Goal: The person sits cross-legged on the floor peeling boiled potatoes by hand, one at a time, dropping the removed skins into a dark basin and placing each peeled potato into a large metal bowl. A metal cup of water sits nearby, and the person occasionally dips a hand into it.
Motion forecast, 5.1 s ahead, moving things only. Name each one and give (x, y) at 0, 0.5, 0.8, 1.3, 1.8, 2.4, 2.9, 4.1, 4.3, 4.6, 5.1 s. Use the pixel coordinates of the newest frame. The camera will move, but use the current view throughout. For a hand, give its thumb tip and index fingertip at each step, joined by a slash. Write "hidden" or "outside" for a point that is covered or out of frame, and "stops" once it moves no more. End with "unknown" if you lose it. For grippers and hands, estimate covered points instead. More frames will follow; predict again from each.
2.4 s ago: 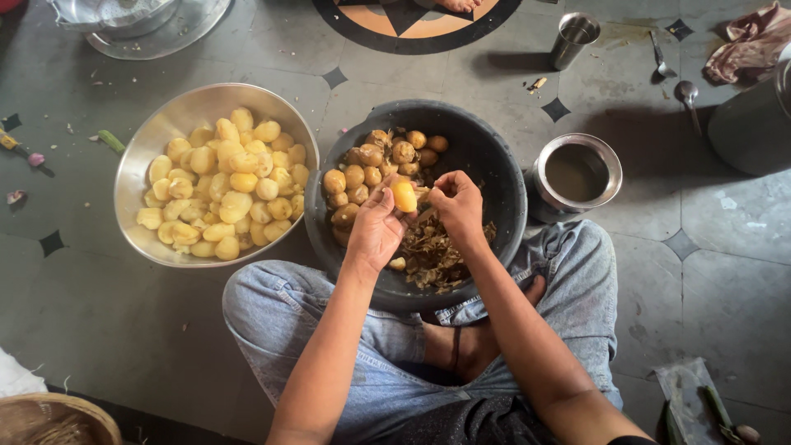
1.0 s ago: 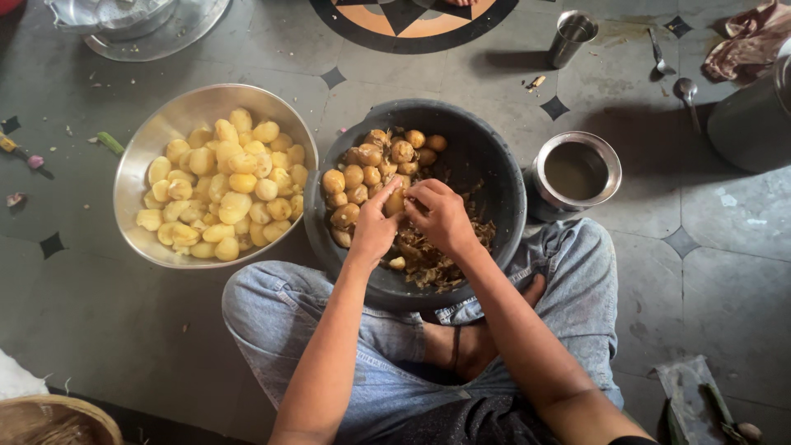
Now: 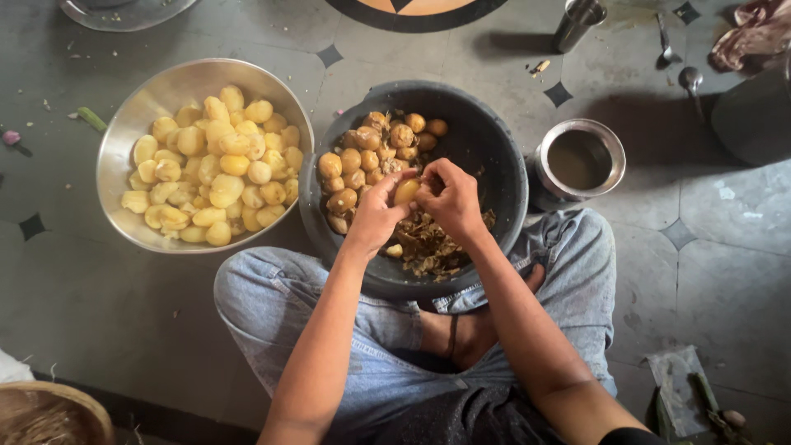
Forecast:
yellow boiled potato: (405, 192) (414, 192) (409, 190) (397, 188) (389, 186) (396, 194) (400, 198) (389, 198) (393, 202) stops
left hand: (415, 204)/(419, 173) (414, 201)/(416, 173) (400, 189)/(406, 172) (399, 193)/(395, 177) (390, 195)/(384, 177) (405, 204)/(399, 178) (407, 207)/(404, 186) (392, 202)/(391, 182) (397, 204)/(396, 184) (392, 203)/(392, 181) (393, 203)/(389, 175)
right hand: (424, 188)/(429, 179) (452, 172)/(458, 168) (451, 177)/(448, 170) (416, 202)/(419, 182) (406, 210)/(410, 191) (415, 203)/(419, 189) (419, 200)/(423, 195) (412, 208)/(413, 194) (417, 206)/(417, 197) (427, 200)/(428, 196) (414, 205)/(414, 196)

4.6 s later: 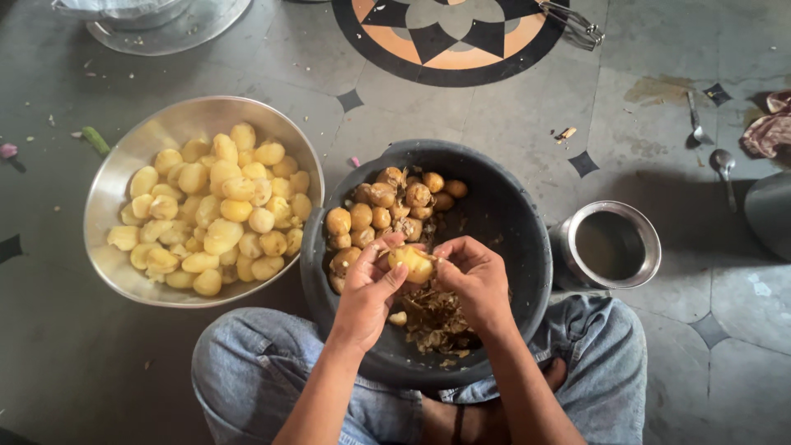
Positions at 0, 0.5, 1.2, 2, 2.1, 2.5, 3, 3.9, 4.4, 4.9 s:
yellow boiled potato: (410, 263) (404, 260) (408, 265) (403, 263) (400, 264) (403, 269) (398, 265) (389, 258) (387, 271) (392, 275)
left hand: (401, 265)/(403, 240) (401, 263)/(400, 231) (403, 259)/(409, 236) (364, 244)/(406, 232) (367, 246)/(406, 232) (390, 255)/(413, 247) (395, 252)/(418, 254) (362, 239)/(394, 243) (363, 235)/(390, 258) (373, 237)/(392, 264)
right hand: (438, 262)/(439, 258) (424, 266)/(424, 255) (422, 265)/(426, 257) (439, 251)/(439, 243) (421, 266)/(423, 254) (413, 273)/(419, 261) (411, 275)/(421, 266) (404, 279)/(409, 261) (418, 266)/(419, 255) (413, 280)/(413, 263)

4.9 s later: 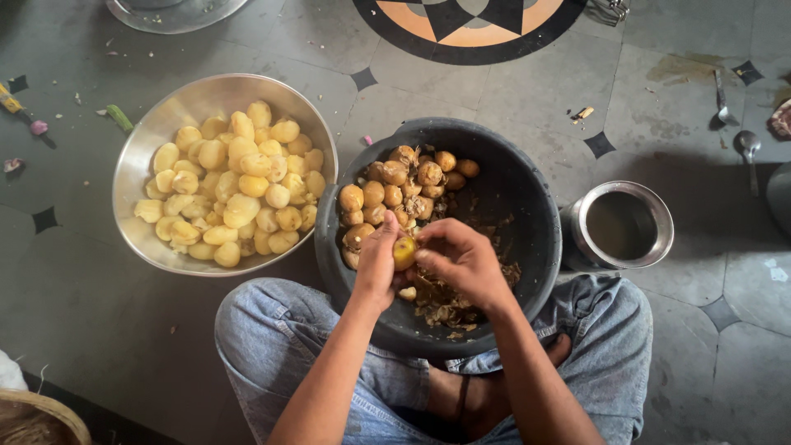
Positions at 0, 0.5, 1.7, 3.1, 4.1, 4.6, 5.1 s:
round boiled potato: (351, 198) (351, 198) (351, 198) hidden (428, 211) (436, 226) (434, 226)
left hand: (384, 215)/(403, 242) (373, 211)/(413, 223) (383, 223)/(396, 224) (371, 211)/(347, 190) (415, 211)/(424, 195) (426, 220)/(437, 208) (418, 217)/(437, 203)
right hand: (423, 257)/(423, 241) (443, 236)/(444, 232) (415, 253)/(421, 242) (457, 223)/(455, 211) (436, 227)/(444, 211) (449, 231)/(453, 223) (480, 217)/(480, 206)

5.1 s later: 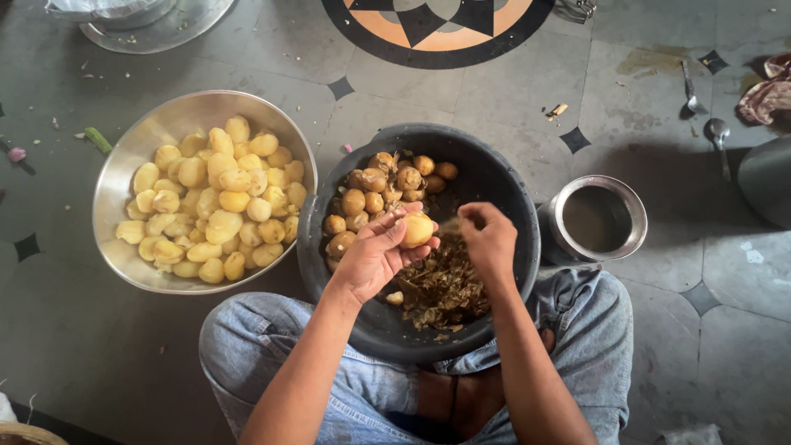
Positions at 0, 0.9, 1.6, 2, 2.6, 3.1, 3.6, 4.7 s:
round boiled potato: (415, 230) (418, 222) (409, 226) (404, 232) (405, 241) (390, 222) (388, 228) (393, 217)
left hand: (400, 222)/(419, 207) (412, 229)/(419, 205) (398, 218)/(410, 199) (381, 208)/(414, 210) (388, 213)/(417, 215) (372, 207)/(391, 203) stops
right hand: (464, 218)/(464, 207) (436, 223)/(441, 214) (452, 220)/(458, 206) (425, 237)/(432, 214) (424, 236)/(436, 209) (457, 225)/(455, 204) (400, 248)/(417, 204) (436, 234)/(440, 203)

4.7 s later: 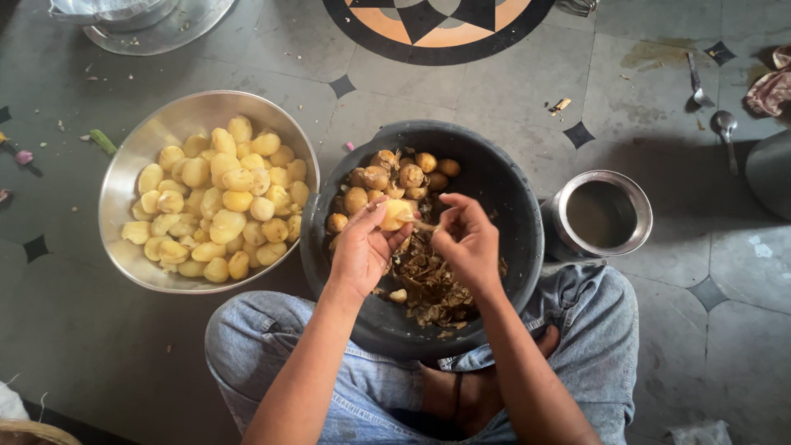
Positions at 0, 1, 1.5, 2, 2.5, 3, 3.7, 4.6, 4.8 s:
round boiled potato: (395, 215) (400, 221) (408, 224) (410, 230) hidden hidden hidden hidden hidden
small brown boiled potato: (449, 167) (449, 167) (449, 167) (449, 167) (449, 167) (449, 167) hidden (421, 196) (420, 197)
left hand: (379, 206)/(388, 198) (385, 209)/(398, 204) (404, 218)/(411, 207) (398, 214)/(411, 211) (257, 194)/(262, 185) (370, 200)/(362, 185) (384, 202)/(377, 184) (412, 205)/(418, 196) (408, 205)/(411, 199)
right hand: (439, 231)/(443, 200) (430, 230)/(433, 224) (416, 237)/(423, 221) (444, 222)/(446, 217) (449, 220)/(452, 203) (463, 217)/(463, 203) (436, 186)/(434, 168) (426, 209)/(432, 178) (431, 208)/(434, 182)

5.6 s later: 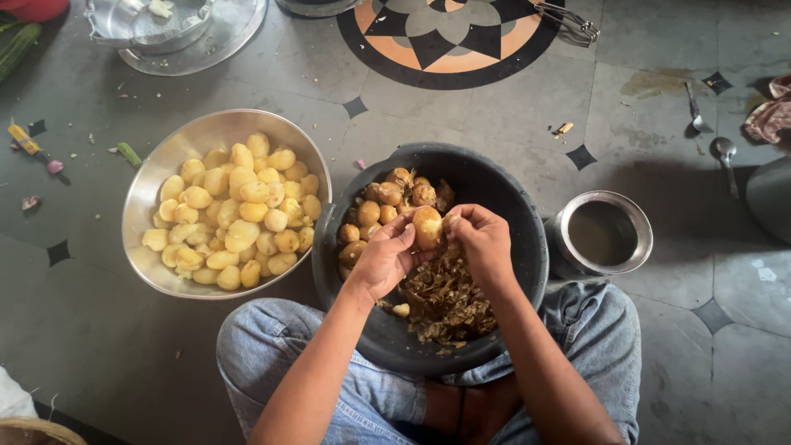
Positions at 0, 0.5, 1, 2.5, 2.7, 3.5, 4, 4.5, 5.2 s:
small brown boiled potato: (426, 226) (419, 222) (423, 232) (414, 238) (410, 236) (418, 253) (412, 249) (419, 251) (405, 232)
left hand: (411, 225)/(424, 209) (401, 216)/(412, 205) (405, 222)/(424, 217) (399, 219)/(416, 211) (412, 233)/(418, 208) (423, 269)/(431, 225) (424, 258)/(425, 217) (412, 266)/(424, 211) (405, 229)/(409, 218)
right hand: (454, 219)/(448, 219) (437, 230)/(438, 215) (444, 229)/(443, 218) (459, 217)/(461, 206) (469, 224)/(466, 204) (431, 246)/(430, 234) (427, 250)/(424, 231) (431, 247)/(427, 236) (421, 246)/(426, 225)

